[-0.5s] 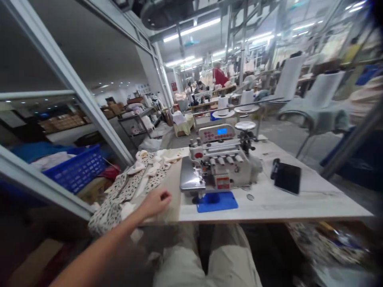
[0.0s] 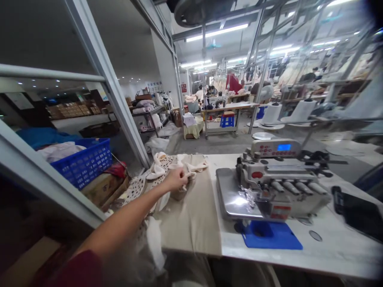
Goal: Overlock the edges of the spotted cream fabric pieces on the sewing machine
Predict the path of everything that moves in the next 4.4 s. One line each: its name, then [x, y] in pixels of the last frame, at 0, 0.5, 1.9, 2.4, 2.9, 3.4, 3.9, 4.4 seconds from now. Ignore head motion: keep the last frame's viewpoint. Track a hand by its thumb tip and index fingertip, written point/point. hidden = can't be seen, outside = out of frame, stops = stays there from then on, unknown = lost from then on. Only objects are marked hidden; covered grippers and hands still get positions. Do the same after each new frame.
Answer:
black thread snips: hidden hidden hidden hidden [227, 218] [249, 227] [266, 228] [281, 232]
curved spotted cream fabric piece: [187, 175] [198, 211] [208, 220] [211, 226] [212, 212] [238, 228] [259, 226] [258, 232]
long spotted cream fabric strip: [151, 198] [151, 198] [160, 205] [155, 208] [173, 204] [181, 202] [191, 190] [195, 194]
left hand: [189, 180]/[187, 180] [183, 199]/[190, 191] [159, 230]/[164, 224] [167, 262]/[168, 263] [220, 234]/[216, 225] [240, 246]/[229, 210] [257, 238]/[241, 222] [250, 219]/[251, 215]

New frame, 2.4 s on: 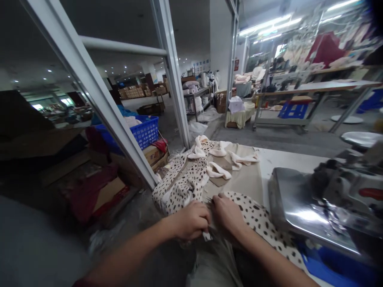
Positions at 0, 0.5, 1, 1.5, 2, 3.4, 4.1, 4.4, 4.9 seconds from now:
black thread snips: hidden [289, 225] [333, 251] [373, 268] outside outside hidden hidden hidden
curved spotted cream fabric piece: [260, 223] [275, 212] [322, 247] [377, 264] [365, 269] [370, 261] [349, 260] [361, 238] [361, 234]
long spotted cream fabric strip: [194, 183] [215, 186] [225, 186] [240, 179] [242, 184] [246, 187] [242, 187] stops
left hand: [204, 232]/[205, 234] [279, 239]/[272, 226] [308, 264]/[293, 217] [352, 273]/[317, 240] [337, 242]/[340, 238] [351, 250]/[360, 244] [346, 247]/[360, 244] [350, 263]/[356, 240] [342, 265]/[347, 238]
right hand: [215, 203]/[215, 206] [270, 217]/[268, 224] [312, 238]/[301, 247] [341, 248]/[329, 249] [364, 254]/[354, 251] outside outside [381, 248]/[382, 263] [374, 244]/[374, 258]

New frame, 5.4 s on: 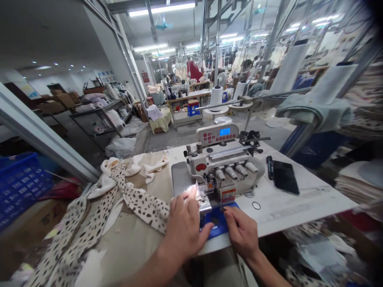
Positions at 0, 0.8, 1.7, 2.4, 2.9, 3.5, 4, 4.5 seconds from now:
black thread snips: hidden hidden [204, 235] hidden hidden hidden [226, 220] [229, 219]
curved spotted cream fabric piece: [199, 199] [197, 238] [180, 236] [154, 250] [145, 260] [127, 277] [168, 252] [168, 252]
long spotted cream fabric strip: [147, 207] [143, 218] [122, 197] [130, 212] stops
spotted cream fabric strip: [66, 231] [66, 231] [66, 231] [66, 231] [70, 223] [90, 192] [166, 200] [231, 220]
left hand: [209, 222]/[200, 198] [194, 217]/[196, 216] [149, 233]/[159, 230] [105, 273]/[112, 271] [72, 231]/[69, 233] [56, 206]/[58, 171] [132, 212]/[130, 181] [200, 278]/[190, 229]
right hand: [228, 213]/[221, 212] [222, 218]/[221, 226] [198, 236]/[197, 219] [182, 247]/[183, 245] unknown

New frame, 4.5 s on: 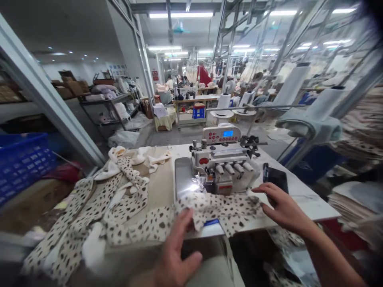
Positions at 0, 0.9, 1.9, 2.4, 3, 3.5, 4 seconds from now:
black thread snips: [224, 205] [226, 208] [188, 221] [193, 221] [208, 225] [200, 206] [204, 216]
curved spotted cream fabric piece: [151, 225] [156, 225] [141, 227] [148, 222] [157, 215] [177, 215] [158, 230]
spotted cream fabric strip: [224, 210] [224, 226] [229, 215] [230, 212] [225, 215] [228, 218] [229, 220]
left hand: [194, 250]/[189, 211] [196, 238]/[198, 231] [181, 224]/[180, 223] [174, 220]/[170, 224] [119, 193]/[114, 194] [185, 210]/[187, 199] [186, 209]/[186, 207]
right hand: [259, 203]/[252, 195] [219, 214]/[214, 213] [181, 220]/[183, 225] [187, 219]/[185, 217] [202, 219]/[197, 214] [188, 207]/[187, 210] [190, 213]/[192, 211]

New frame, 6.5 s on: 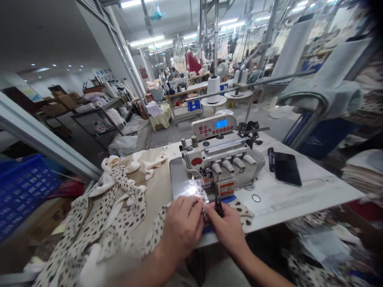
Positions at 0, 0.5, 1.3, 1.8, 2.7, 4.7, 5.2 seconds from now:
black thread snips: [218, 207] [210, 205] hidden hidden [229, 234] hidden [203, 223]
curved spotted cream fabric piece: [159, 230] [158, 228] [157, 229] [161, 226] [166, 232] [173, 228] [170, 235]
long spotted cream fabric strip: [133, 203] [133, 203] [133, 203] [133, 203] [133, 203] [134, 241] [136, 221]
spotted cream fabric strip: [239, 214] [211, 218] [207, 219] [209, 217] [215, 219] hidden [191, 277]
left hand: [201, 212]/[205, 201] [200, 210]/[204, 204] [200, 211]/[204, 204] [202, 211]/[203, 197] [180, 186]/[181, 183] [147, 187]/[149, 175] [171, 214]/[170, 196]
right hand: [207, 203]/[208, 214] [213, 199]/[219, 209] [214, 198]/[219, 207] [210, 192]/[215, 201] [217, 230]/[224, 236] unknown

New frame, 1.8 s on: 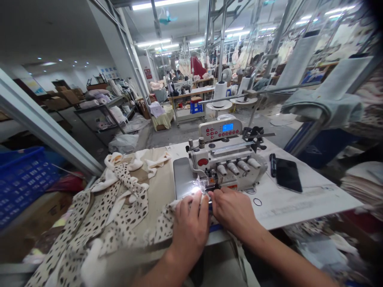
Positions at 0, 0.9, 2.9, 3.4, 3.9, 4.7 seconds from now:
black thread snips: hidden [232, 234] hidden [207, 222] [232, 255] [215, 219]
curved spotted cream fabric piece: [165, 223] [170, 230] [178, 225] [175, 232] [176, 266] [180, 264]
long spotted cream fabric strip: [135, 205] [135, 205] [136, 240] [139, 218] [138, 221] [138, 221]
spotted cream fabric strip: [212, 217] [218, 219] hidden [196, 273] [199, 218] [204, 230]
left hand: [205, 211]/[207, 197] [184, 185]/[186, 183] [154, 183]/[156, 173] [177, 212]/[175, 194] [191, 179]/[187, 164] [199, 221]/[207, 210]
right hand: [213, 192]/[218, 202] [220, 229]/[227, 236] unknown

